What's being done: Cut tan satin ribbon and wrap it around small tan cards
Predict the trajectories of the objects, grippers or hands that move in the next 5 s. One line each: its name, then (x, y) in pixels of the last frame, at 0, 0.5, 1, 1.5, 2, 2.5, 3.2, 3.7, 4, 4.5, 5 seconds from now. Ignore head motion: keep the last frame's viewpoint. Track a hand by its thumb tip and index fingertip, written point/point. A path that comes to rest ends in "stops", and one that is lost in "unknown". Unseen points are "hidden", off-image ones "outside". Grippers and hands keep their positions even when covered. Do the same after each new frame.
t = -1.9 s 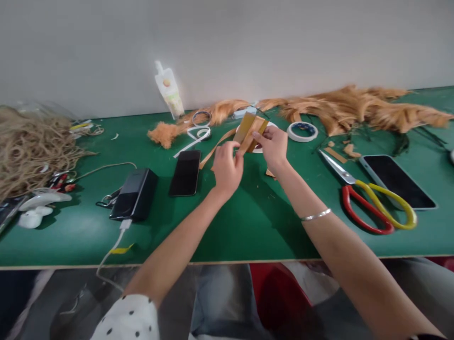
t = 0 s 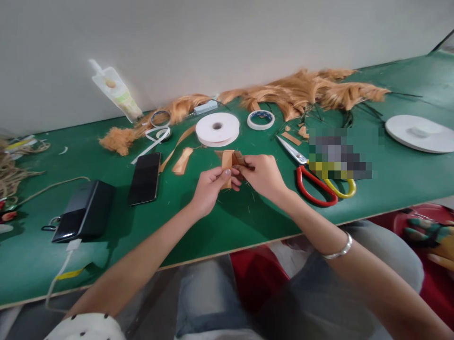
small tan cardboard card: (231, 164) (228, 165) (235, 160) (233, 159) (234, 168) (240, 174) (231, 170) (233, 170) (232, 170) (240, 180) (241, 179)
looped tan satin ribbon: (227, 167) (228, 164) (238, 160) (237, 160) (242, 174) (244, 183) (236, 178) (238, 177) (235, 178) (245, 190) (245, 189)
left hand: (235, 168)/(237, 174) (239, 170)/(234, 185) (244, 182)/(238, 195) (239, 169)/(239, 183) (239, 177)/(237, 191) (242, 188)/(239, 196) (241, 177)/(235, 181) (235, 171)/(234, 179) (236, 174)/(232, 179) (241, 180)/(232, 191) (238, 175)/(236, 176)
right hand: (239, 166)/(241, 175) (232, 164)/(237, 177) (236, 158)/(238, 164) (236, 156)/(235, 161) (246, 153)/(245, 162) (248, 169)/(253, 172) (242, 166)/(243, 170) (241, 170)/(249, 172) (240, 171)/(247, 172) (241, 175)/(242, 179) (244, 168)/(247, 178)

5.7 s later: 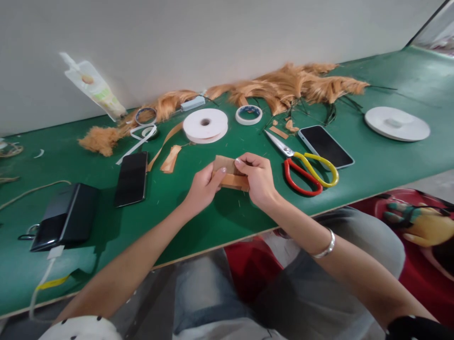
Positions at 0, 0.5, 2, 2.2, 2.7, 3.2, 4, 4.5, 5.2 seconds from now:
small tan cardboard card: (231, 172) (231, 170) (231, 167) (233, 169) (217, 161) (216, 160) (212, 160) (210, 160) (222, 156)
looped tan satin ribbon: (234, 182) (234, 181) (234, 182) (237, 184) (219, 172) (218, 173) (216, 174) (214, 175) (223, 174)
left hand: (225, 168)/(225, 174) (225, 168)/(225, 175) (223, 167)/(216, 180) (224, 168)/(218, 180) (205, 162)/(203, 177) (203, 163)/(201, 176) (198, 161)/(200, 173) (196, 160)/(200, 168) (209, 160)/(209, 173)
right hand: (235, 161)/(238, 170) (237, 160)/(240, 169) (228, 162)/(239, 169) (228, 160)/(241, 168) (230, 162)/(237, 166) (230, 164)/(238, 168) (227, 171)/(236, 176) (224, 174)/(233, 180) (235, 155)/(239, 163)

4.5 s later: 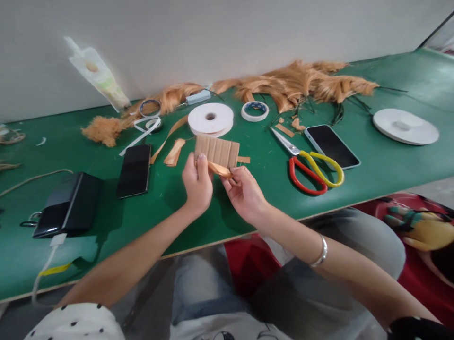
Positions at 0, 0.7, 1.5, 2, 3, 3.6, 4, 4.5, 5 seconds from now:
small tan cardboard card: (216, 155) (229, 151) (242, 150) stops
looped tan satin ribbon: (219, 170) (229, 169) (232, 178) (233, 178) (242, 169) (243, 165) stops
left hand: (202, 154)/(205, 163) (216, 155)/(214, 168) (209, 176)/(213, 173) (222, 184)/(221, 175) (231, 175)/(228, 166) (229, 168)/(223, 159) (229, 171)/(221, 168) (227, 169)/(223, 169) (228, 166)/(219, 170)
right hand: (229, 169)/(239, 176) (241, 151)/(246, 159) (234, 187)/(227, 173) (239, 180)/(235, 178) (248, 170)/(246, 172) (247, 166)/(250, 171) (247, 165)/(247, 169) (246, 166)/(246, 166) (243, 167)/(248, 167)

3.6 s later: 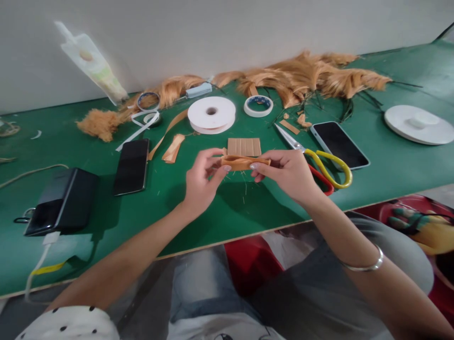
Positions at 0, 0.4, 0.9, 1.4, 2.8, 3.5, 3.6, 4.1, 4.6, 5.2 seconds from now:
looped tan satin ribbon: (245, 163) (243, 160) (244, 161) (243, 163) (241, 162) (241, 163) (240, 163) (240, 173) (237, 171) (238, 169)
left hand: (230, 166)/(223, 156) (229, 169)/(222, 167) (227, 167)/(223, 167) (229, 165)/(219, 168) (231, 162)/(227, 159) (230, 162)/(226, 158) (229, 161)/(226, 156) (244, 179)/(246, 173) (235, 173)/(228, 187) (240, 171)/(235, 183)
right hand: (249, 165)/(252, 170) (249, 164)/(249, 168) (248, 165)/(248, 164) (245, 166)/(250, 166) (248, 163)/(247, 156) (247, 165)/(251, 157) (246, 164)/(251, 159) (237, 178)/(242, 171) (237, 172)/(237, 169) (243, 167)/(240, 166)

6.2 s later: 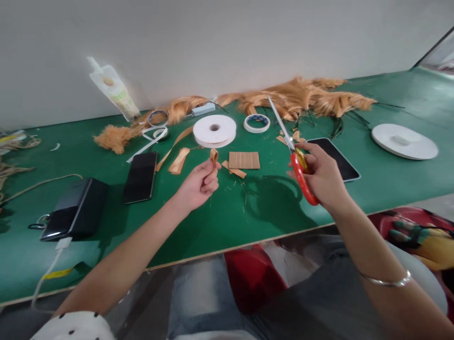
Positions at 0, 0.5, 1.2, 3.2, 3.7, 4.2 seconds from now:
looped tan satin ribbon: (214, 157) (207, 153) (205, 151) (216, 160) stops
scissors with red and yellow handles: (292, 180) (256, 202) (263, 205) hidden (261, 206) (260, 206)
left hand: (213, 160)/(218, 168) (207, 156)/(212, 162) (208, 151)/(209, 162) (218, 160)/(217, 170) stops

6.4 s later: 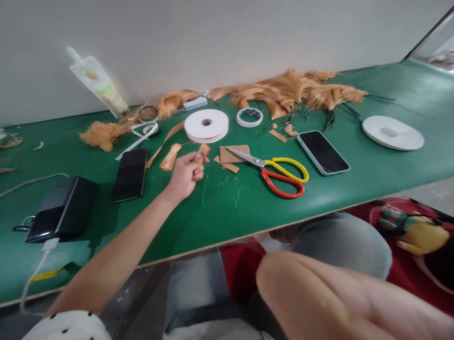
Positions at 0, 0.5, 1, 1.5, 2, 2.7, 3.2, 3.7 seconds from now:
looped tan satin ribbon: (203, 151) (203, 152) (204, 151) (206, 153) (223, 165) (233, 181) (218, 167) (221, 177)
left hand: (204, 158)/(201, 162) (203, 158)/(205, 162) (206, 154)/(207, 162) (210, 155)/(209, 164) (220, 167)/(220, 175) (228, 183)/(231, 186) (225, 166)/(226, 171) (231, 173)/(220, 190)

